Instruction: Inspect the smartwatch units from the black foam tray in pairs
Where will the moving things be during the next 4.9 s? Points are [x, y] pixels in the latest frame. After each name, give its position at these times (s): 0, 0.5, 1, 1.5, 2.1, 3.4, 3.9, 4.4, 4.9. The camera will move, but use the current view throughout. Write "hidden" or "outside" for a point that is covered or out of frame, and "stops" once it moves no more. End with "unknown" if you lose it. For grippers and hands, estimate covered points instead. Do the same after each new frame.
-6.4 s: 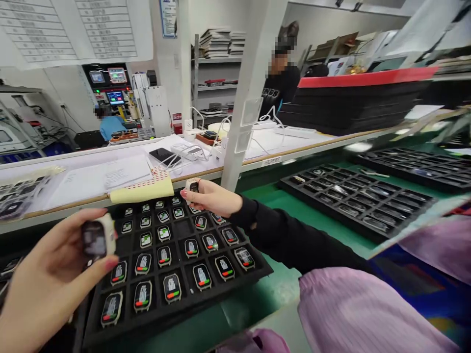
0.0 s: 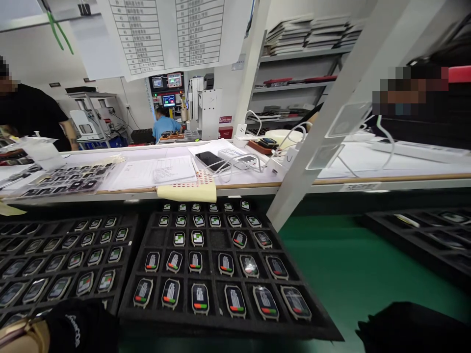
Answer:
silver smartwatch unit: hidden hidden [261, 199] [228, 214] [224, 215] [218, 216] stops

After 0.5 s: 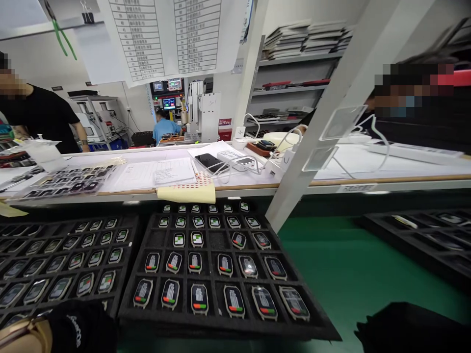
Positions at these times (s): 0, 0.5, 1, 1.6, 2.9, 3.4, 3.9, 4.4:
silver smartwatch unit: hidden [257, 199] [226, 214] [223, 215] [217, 217] stops

